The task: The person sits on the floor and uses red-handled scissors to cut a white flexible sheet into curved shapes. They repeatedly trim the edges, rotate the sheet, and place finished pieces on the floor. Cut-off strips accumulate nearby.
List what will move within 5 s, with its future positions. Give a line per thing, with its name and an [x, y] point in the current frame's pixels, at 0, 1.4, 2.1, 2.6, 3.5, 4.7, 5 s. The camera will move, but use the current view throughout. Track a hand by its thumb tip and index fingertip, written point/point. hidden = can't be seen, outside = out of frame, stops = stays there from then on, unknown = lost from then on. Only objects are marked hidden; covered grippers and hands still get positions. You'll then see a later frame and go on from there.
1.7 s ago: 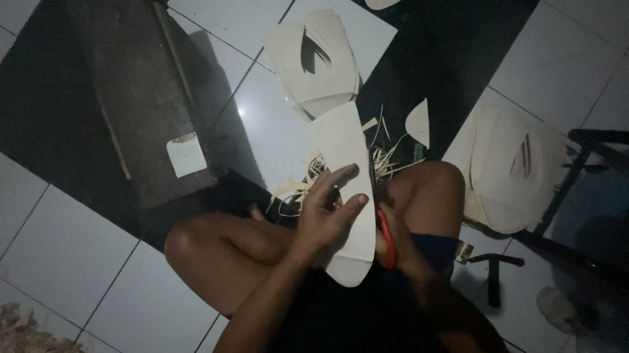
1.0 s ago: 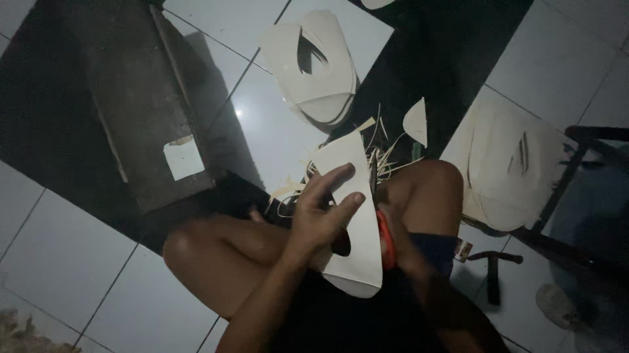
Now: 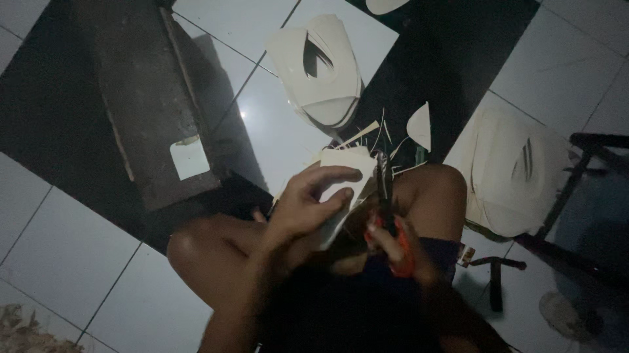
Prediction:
red-handled scissors: [390, 216] [387, 227] [378, 235] [419, 188] [494, 189] [502, 208] [412, 225]
white sheet with oval cutout: [339, 194] [322, 210] [329, 190] [347, 166] [334, 56] [319, 69] [319, 69]
white sheet with oval cutout: [517, 171] [517, 171] [517, 171] [517, 171] [517, 171] [357, 221] [304, 180]
left hand: [350, 194]/[356, 175] [342, 229]/[361, 215] [331, 175]/[313, 134] [340, 174]/[336, 163] [336, 108]/[333, 69] [340, 230]/[346, 220] [342, 185]/[342, 177]
right hand: [370, 224]/[364, 226] [377, 238]/[371, 233] [348, 239]/[344, 235] [393, 179]/[387, 179] [487, 176]/[502, 172] [463, 184]/[463, 179] [396, 211]/[394, 210]

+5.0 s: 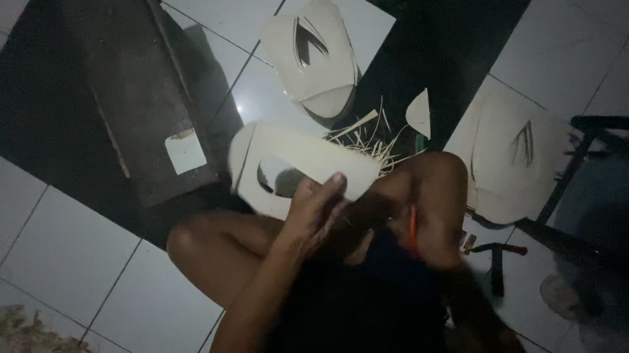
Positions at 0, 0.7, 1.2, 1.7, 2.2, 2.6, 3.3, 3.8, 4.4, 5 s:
red-handled scissors: [413, 214] [384, 207] [386, 210] [393, 205] [381, 219] [381, 229] [379, 228] [379, 231] [387, 232] [387, 233]
white sheet with oval cutout: [303, 172] [314, 178] [315, 172] [321, 181] [300, 141] [312, 139] [324, 148] [325, 155] [348, 163] [344, 166]
left hand: [341, 175]/[342, 168] [349, 165]/[356, 158] [350, 166]/[356, 162] [360, 182]/[362, 173] [329, 179]/[309, 139] [335, 186]/[321, 136] [351, 187]/[337, 147] [351, 183]/[341, 151] [324, 286]/[329, 259] [370, 247]/[393, 246]
right hand: [396, 200]/[394, 199] [365, 216]/[365, 217] [367, 219]/[370, 228] [375, 214]/[370, 217] [370, 236]/[368, 234] [366, 240]/[370, 255] [368, 237]/[369, 256] [359, 233]/[362, 254] [373, 230]/[367, 236] [358, 235]/[364, 230]

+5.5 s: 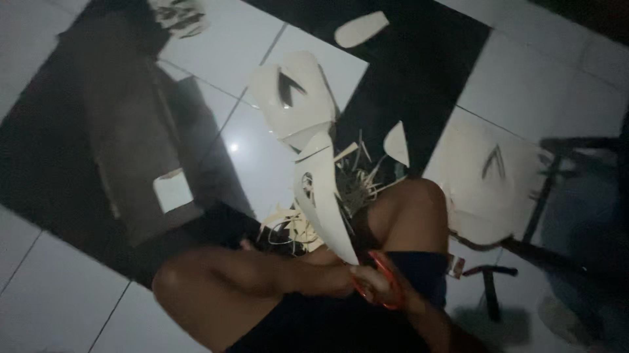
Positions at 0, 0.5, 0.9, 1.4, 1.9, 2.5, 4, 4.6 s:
red-handled scissors: [366, 260] [347, 262] [356, 258] [355, 261] [356, 251] [359, 240] [382, 251] [377, 237]
white sheet with oval cutout: [321, 196] [308, 203] [324, 202] [315, 199] [317, 187] [321, 182] [321, 204] [328, 204]
left hand: [377, 280]/[389, 274] [365, 294]/[377, 291] [366, 290]/[380, 288] [365, 286]/[382, 285] [366, 249]/[384, 255] [366, 274]/[359, 225] [342, 231]/[334, 192] [346, 219]/[341, 194]
right hand: [340, 261]/[350, 281] [332, 266]/[337, 283] [340, 266]/[342, 279] [342, 265]/[341, 274] [341, 260]/[334, 264] [346, 241]/[333, 238] [362, 256]/[361, 266] [367, 248]/[363, 249]

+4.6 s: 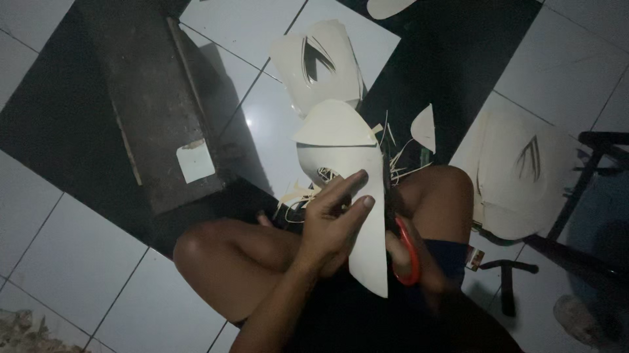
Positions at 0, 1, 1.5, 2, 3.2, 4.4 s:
white sheet with oval cutout: [352, 186] [332, 171] [329, 173] [332, 182] [326, 193] [331, 197]
left hand: [370, 203]/[366, 177] [378, 199]/[367, 170] [374, 202]/[364, 168] [369, 201]/[365, 181] [358, 208]/[351, 178] [363, 210]/[351, 182]
right hand: [384, 233]/[379, 235] [385, 231]/[378, 234] [386, 235]/[385, 246] [384, 231]/[380, 245] [393, 234]/[383, 253] [393, 226]/[375, 247]

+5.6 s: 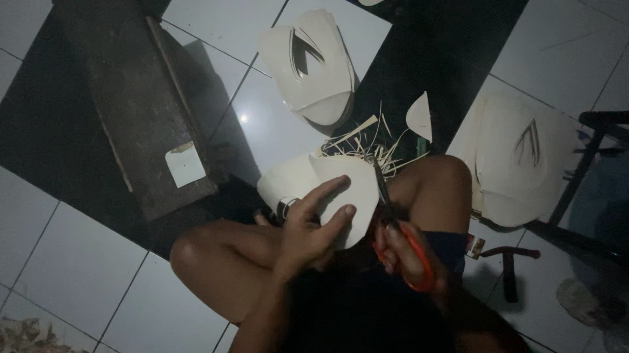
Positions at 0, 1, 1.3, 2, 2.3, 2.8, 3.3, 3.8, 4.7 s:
red-handled scissors: [392, 220] [395, 236] [389, 232] stops
white sheet with oval cutout: [322, 194] [316, 189] [317, 186] [322, 187] [321, 189] [330, 197] [330, 194] [317, 166] [328, 179]
left hand: [349, 211]/[344, 181] [337, 205]/[340, 180] [347, 210]/[349, 189] [349, 214]/[353, 191] [346, 216]/[350, 194] [357, 220]/[359, 201] [355, 227]/[361, 210] [340, 191]/[330, 167] [346, 202]/[338, 174]
right hand: [390, 225]/[384, 248] [390, 242]/[395, 261] [378, 242]/[374, 246] [377, 241]/[369, 238] [381, 244]/[382, 254] [373, 240]/[365, 228] [380, 244]/[381, 249] [370, 245]/[371, 253] [375, 242]/[378, 247]

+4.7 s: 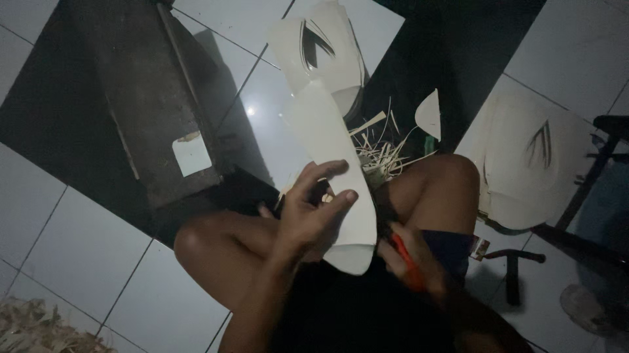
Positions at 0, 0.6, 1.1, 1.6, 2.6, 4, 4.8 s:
red-handled scissors: [389, 231] [390, 226] [397, 213] [392, 211] [404, 221] [374, 62] [376, 120]
white sheet with oval cutout: [334, 175] [344, 187] [360, 204] [365, 216] [337, 205] [318, 63] [321, 60]
left hand: [352, 198]/[344, 170] [355, 192]/[348, 163] [371, 202]/[367, 174] [371, 197]/[366, 174] [355, 215]/[368, 202] [316, 70]/[298, 58] [304, 84]/[291, 76]
right hand: [378, 239]/[380, 245] [378, 236]/[377, 231] [378, 222]/[378, 220] [378, 222]/[376, 223] [391, 239]/[390, 240] [348, 63]/[360, 50] [366, 88]/[377, 101]

